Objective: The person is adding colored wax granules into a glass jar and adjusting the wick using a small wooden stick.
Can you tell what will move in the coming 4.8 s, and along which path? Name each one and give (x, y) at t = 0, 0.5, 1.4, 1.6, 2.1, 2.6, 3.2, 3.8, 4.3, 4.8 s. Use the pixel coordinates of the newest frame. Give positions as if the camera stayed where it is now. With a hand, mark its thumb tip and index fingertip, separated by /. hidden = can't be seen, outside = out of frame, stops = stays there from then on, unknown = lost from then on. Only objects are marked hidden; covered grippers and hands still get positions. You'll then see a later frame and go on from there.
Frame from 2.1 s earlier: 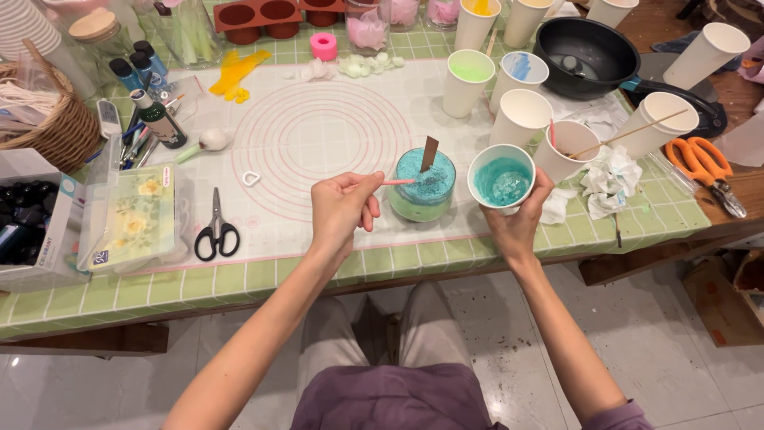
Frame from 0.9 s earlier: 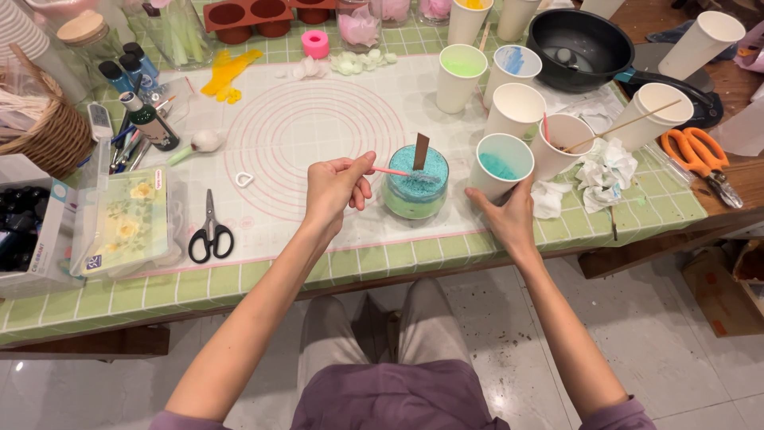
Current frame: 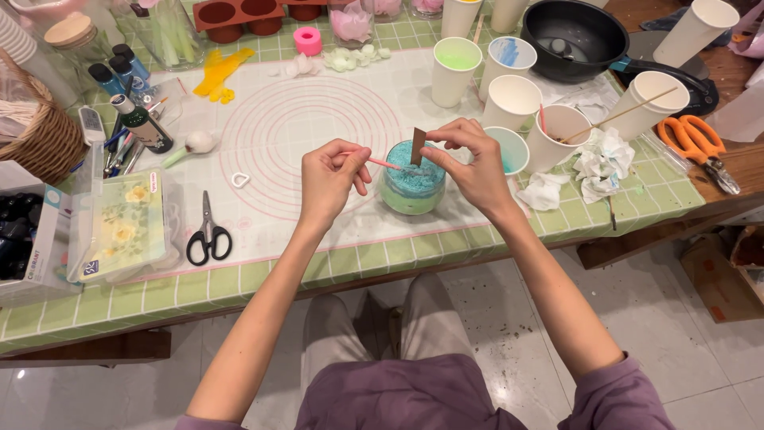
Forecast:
small pink spatula: (384, 164) (386, 170) (395, 186) (392, 187) (384, 181) (392, 186) (390, 185) (390, 187) (387, 183) (401, 184)
left hand: (366, 150)/(369, 156) (367, 160)/(370, 163) (368, 175)/(372, 181) (367, 176)/(370, 183) (361, 171)/(364, 176) (367, 176)/(370, 182) (365, 176)/(368, 181) (366, 177)/(369, 182) (366, 178)/(369, 181) (389, 190)/(389, 187)
right hand: (425, 156)/(426, 135) (423, 161)/(425, 152) (410, 220)/(455, 177) (411, 217)/(454, 175) (430, 193)/(455, 162) (442, 200)/(455, 167) (395, 219)/(451, 165) (383, 207)/(449, 164) (385, 201)/(441, 159) (388, 199)/(443, 159)

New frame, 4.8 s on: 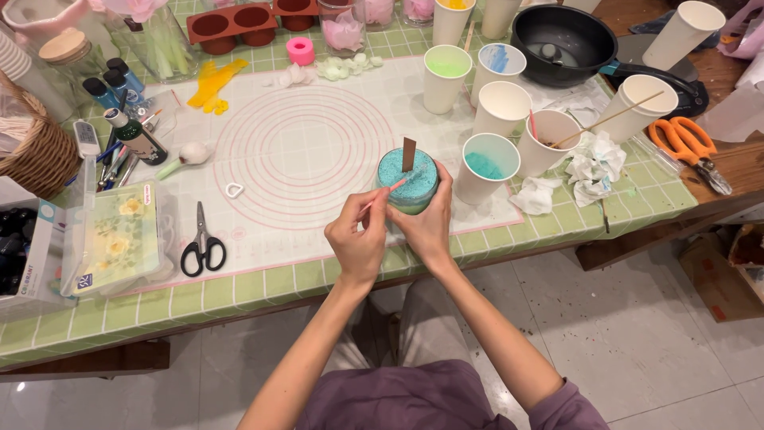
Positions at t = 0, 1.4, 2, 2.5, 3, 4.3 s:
small pink spatula: (393, 186) (384, 194) (368, 178) (367, 183) (386, 188) (370, 196)
left hand: (382, 193)/(382, 190) (366, 195)/(368, 200) (346, 167)/(349, 174) (342, 175)/(345, 179) (372, 185)/(375, 188) (346, 185)/(350, 193)
right hand: (382, 202)/(436, 161) (382, 209)/(429, 160) (394, 220)/(413, 152) (397, 227)/(417, 151) (396, 235)/(430, 159) (396, 236)/(434, 159)

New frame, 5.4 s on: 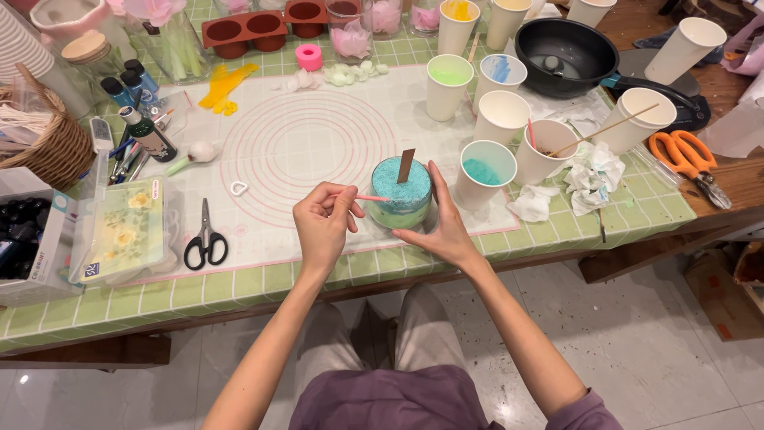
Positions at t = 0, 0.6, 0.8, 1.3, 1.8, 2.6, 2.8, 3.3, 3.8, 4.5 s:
small pink spatula: (375, 198) (373, 198) (373, 200) (363, 193) (361, 189) (386, 204) (388, 206) (381, 199) (370, 196) (368, 201)
left hand: (352, 188)/(355, 194) (350, 188)/(353, 193) (351, 189)/(354, 196) (339, 184)/(344, 191) (334, 181)/(340, 187) (370, 203)/(374, 210) (373, 207)/(376, 211) (363, 201)/(366, 206) (344, 192)/(349, 200) (351, 198)/(354, 204)
right hand: (395, 234)/(433, 161) (395, 234)/(435, 160) (395, 233)/(435, 161) (418, 205)/(437, 160) (412, 202)/(433, 159) (383, 223)/(439, 174) (383, 222)/(443, 176) (376, 220)/(438, 172) (377, 213)/(426, 160) (389, 224)/(412, 158)

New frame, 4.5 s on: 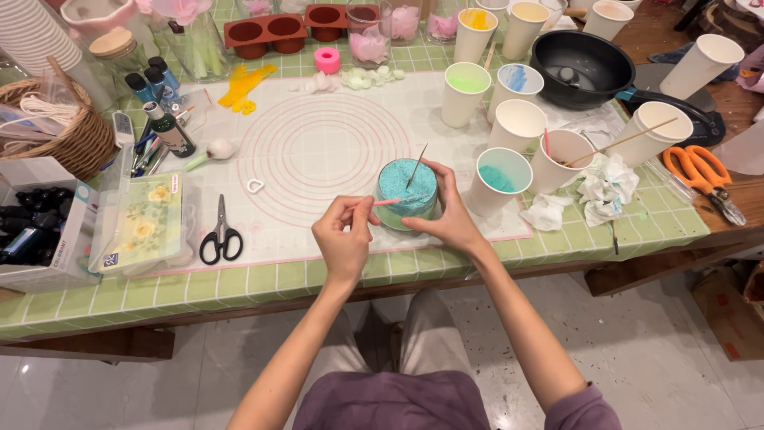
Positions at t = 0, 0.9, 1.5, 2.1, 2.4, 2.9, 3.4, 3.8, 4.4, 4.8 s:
small pink spatula: (384, 202) (372, 173) (378, 192) (394, 207) (396, 211) (390, 203) (389, 201) (376, 203) (394, 207) (390, 207)
left hand: (368, 199)/(371, 205) (346, 171)/(350, 178) (365, 200)/(365, 200) (399, 214)/(391, 213) (400, 218)/(392, 216) (391, 210)/(386, 210) (387, 207)/(384, 211) (371, 211)/(367, 211) (389, 213)/(386, 215) (376, 214)/(376, 214)
right hand: (404, 226)/(428, 161) (400, 230)/(427, 170) (400, 234)/(439, 165) (420, 228)/(417, 171) (421, 228)/(417, 171) (423, 231)/(445, 164) (401, 230)/(427, 167) (393, 230)/(430, 178) (386, 220)/(433, 185) (383, 224)/(433, 184)

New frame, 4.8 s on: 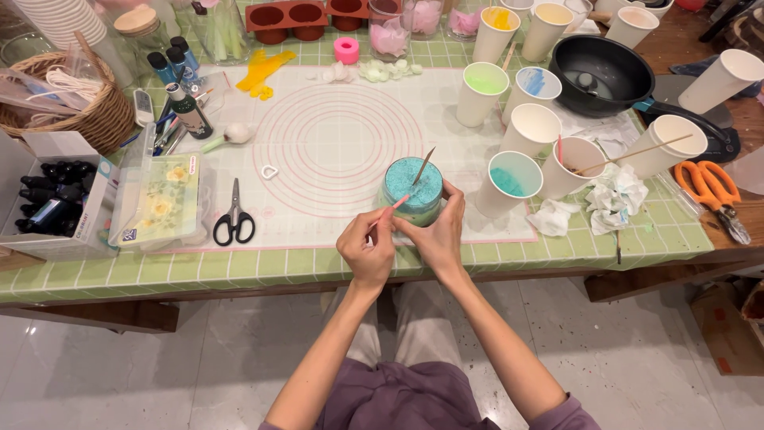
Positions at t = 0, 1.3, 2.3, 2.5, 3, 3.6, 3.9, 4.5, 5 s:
small pink spatula: (400, 203) (398, 147) (403, 128) (416, 130) (508, 136) (509, 207) (512, 197) (534, 224) (536, 219)
paper cup of teal wax: (510, 183) (510, 183) (510, 183) (510, 183) (545, 167) (527, 196) (528, 189) (536, 200) (547, 209)
glass candle jar with layered wax and wooden wick: (413, 191) (411, 179) (474, 262) stops
left hand: (386, 209)/(386, 209) (389, 123)/(391, 132) (390, 104)/(390, 112) (398, 105)/(399, 110) (481, 112)/(481, 113) (497, 217)/(501, 215) (497, 207)/(498, 204) (528, 230)/(524, 222) (538, 237)/(522, 235)
right hand: (391, 219)/(444, 182) (400, 215)/(439, 159) (565, 220)/(572, 204) (536, 218)/(575, 188) (522, 196)/(565, 153) (513, 214)/(553, 167) (512, 218)/(555, 168) (513, 225)/(558, 180) (519, 217)/(580, 187)

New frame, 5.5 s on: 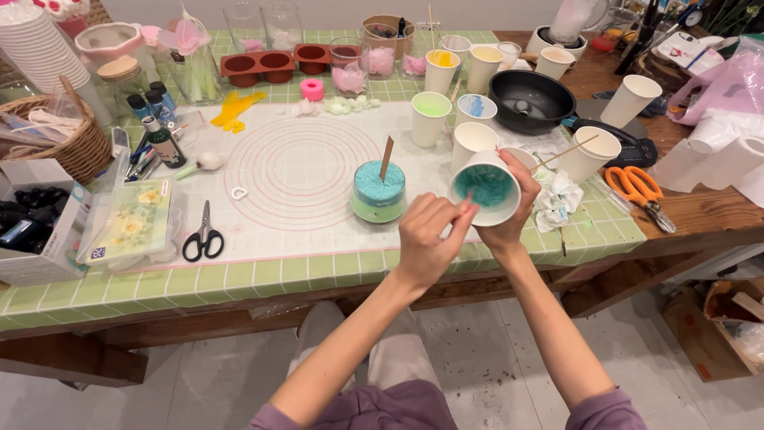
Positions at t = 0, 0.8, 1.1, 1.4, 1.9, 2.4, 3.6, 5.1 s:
small pink spatula: (469, 199) (454, 190) (457, 215) (444, 214) (384, 176) (353, 177) (425, 172) (451, 208)
paper cup of teal wax: (485, 190) (475, 193) (464, 193) (450, 191) (435, 177) (452, 179) (466, 185) (468, 195)
left hand: (473, 208)/(466, 209) (455, 202)/(451, 195) (451, 222)/(451, 219) (427, 215)/(442, 231) (360, 174)/(375, 191) (328, 166)/(340, 183) (431, 187)/(424, 185) (448, 218)/(442, 220)
right hand: (458, 190)/(510, 169) (456, 189)/(498, 169) (451, 193)/(487, 174) (437, 198)/(471, 173) (420, 196)/(451, 165) (428, 192)/(465, 164) (435, 180)/(476, 161) (451, 190)/(495, 171)

